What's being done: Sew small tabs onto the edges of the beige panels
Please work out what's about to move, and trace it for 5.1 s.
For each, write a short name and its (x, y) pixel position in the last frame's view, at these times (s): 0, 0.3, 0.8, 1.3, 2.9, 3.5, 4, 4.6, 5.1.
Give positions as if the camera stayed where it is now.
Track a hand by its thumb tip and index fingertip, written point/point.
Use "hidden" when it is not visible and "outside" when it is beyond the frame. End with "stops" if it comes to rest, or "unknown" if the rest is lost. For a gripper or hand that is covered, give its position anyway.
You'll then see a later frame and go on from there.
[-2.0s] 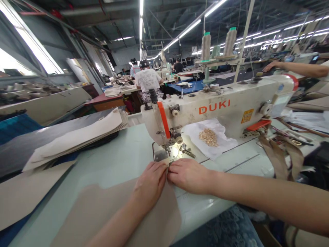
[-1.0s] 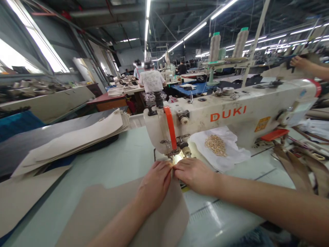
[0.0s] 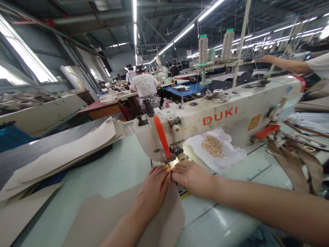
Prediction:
beige fabric panel: (126, 218) (127, 221) (126, 226) (124, 226) (125, 222) outside outside (61, 155) (57, 155)
small beige tab with gold ring: (171, 169) (170, 170) (171, 169) (170, 172) (170, 169) (148, 201) hidden hidden hidden
left hand: (170, 174)/(173, 173) (169, 174)/(173, 171) (170, 175)/(173, 171) (169, 179)/(172, 173) (169, 174)/(171, 169) outside/(119, 224) outside (95, 157)/(86, 146) (98, 150)/(92, 144)
right hand: (173, 181)/(175, 181) (174, 179)/(175, 179) (175, 179)/(175, 179) (175, 190)/(175, 188) (174, 186)/(173, 186) (180, 185)/(176, 187) (177, 189)/(175, 193) (177, 186)/(173, 190) (176, 185)/(171, 191)

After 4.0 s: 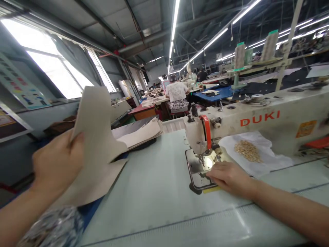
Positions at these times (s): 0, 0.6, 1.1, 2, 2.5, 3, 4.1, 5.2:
beige fabric panel: (94, 141) (132, 138) (130, 138) (131, 138) (130, 136) stops
beige fabric panel: (95, 187) (95, 187) (95, 187) (95, 187) (95, 187) (95, 187) (105, 183) (180, 223)
left hand: (81, 138)/(81, 130) (148, 143)/(143, 135) (150, 139)/(146, 134) (148, 139)/(145, 134) (147, 136)/(145, 134) (146, 135)/(141, 128) (116, 191)/(129, 179) (183, 219)/(183, 194)
right hand: (212, 177)/(209, 181) (212, 175)/(208, 178) (211, 175)/(206, 178) (209, 172)/(202, 174) (206, 171)/(201, 173) (210, 172)/(204, 174) (213, 179)/(209, 182) (212, 200)/(207, 198)

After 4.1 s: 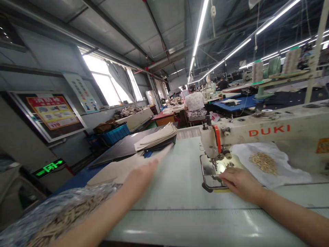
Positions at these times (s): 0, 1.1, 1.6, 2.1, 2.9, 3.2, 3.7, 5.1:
beige fabric panel: (144, 165) (194, 205) (194, 208) (193, 207) (183, 205) (183, 190) stops
small beige fabric tab: hidden hidden hidden (77, 210) (140, 198) (212, 182) (213, 171) (218, 175)
left hand: (149, 173)/(156, 168) (194, 204)/(195, 187) (89, 208)/(88, 209) (84, 209)/(83, 213) (138, 199)/(139, 200) (213, 190)/(217, 192) (208, 176)/(210, 172) (217, 175)/(218, 181)
right hand: (223, 179)/(219, 182) (220, 195)/(216, 194) (221, 195)/(215, 191) (221, 194)/(217, 191) (217, 185)/(215, 187) (212, 183)/(210, 186) (219, 174)/(217, 172) (246, 158)/(243, 159)

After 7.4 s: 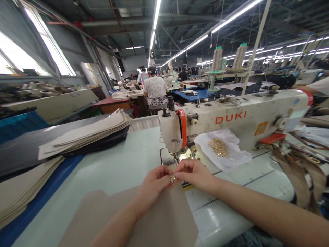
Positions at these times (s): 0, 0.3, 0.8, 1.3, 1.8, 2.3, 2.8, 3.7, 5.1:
beige fabric panel: (131, 220) (131, 220) (131, 220) (131, 220) (131, 220) (131, 220) (130, 225) (129, 228) (128, 225)
small beige fabric tab: (172, 179) (172, 178) (174, 175) (173, 173) (176, 173) (176, 173) (178, 174) (177, 175) (178, 180)
left hand: (175, 177)/(172, 178) (171, 178)/(170, 179) (175, 175)/(169, 177) (173, 174)/(167, 171) (176, 174)/(176, 174) (175, 176)/(177, 176) (171, 187)/(174, 175) (175, 179)/(177, 184) (175, 178)/(177, 184)
right hand: (173, 178)/(176, 175) (174, 182)/(176, 179) (178, 174)/(180, 177) (176, 174)/(177, 170) (177, 174)/(179, 176) (180, 176)/(179, 179) (182, 175)/(182, 177) (179, 177)/(181, 181) (184, 198)/(184, 197)

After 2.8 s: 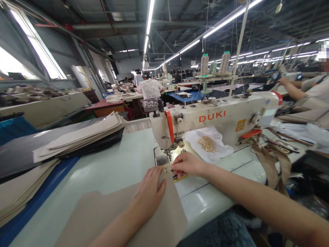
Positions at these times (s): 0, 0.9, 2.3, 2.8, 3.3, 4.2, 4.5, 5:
beige fabric panel: (126, 214) (125, 217) (124, 214) (124, 213) (127, 210) (127, 215) (125, 216) (133, 196)
small beige fabric tab: (169, 169) (168, 170) (169, 174) (170, 172) (170, 172) (169, 171) (169, 171) (171, 160)
left hand: (163, 180)/(165, 169) (166, 172)/(168, 177) (166, 172)/(168, 177) (167, 172)/(169, 177) (168, 172)/(170, 176) (167, 173)/(170, 176) (166, 174)/(171, 174) (169, 163)/(173, 163)
right hand: (173, 169)/(173, 171) (170, 171)/(172, 174) (174, 188)/(174, 188) (173, 188)/(174, 190) (174, 188)/(174, 190) (173, 183)/(173, 183) (172, 182)/(175, 183) (174, 170)/(176, 170)

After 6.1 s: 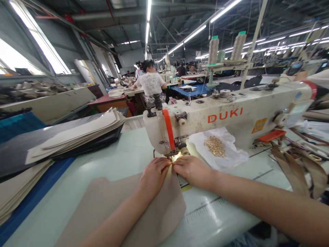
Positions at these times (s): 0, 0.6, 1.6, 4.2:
beige fabric panel: (126, 209) (123, 217) (128, 205) hidden

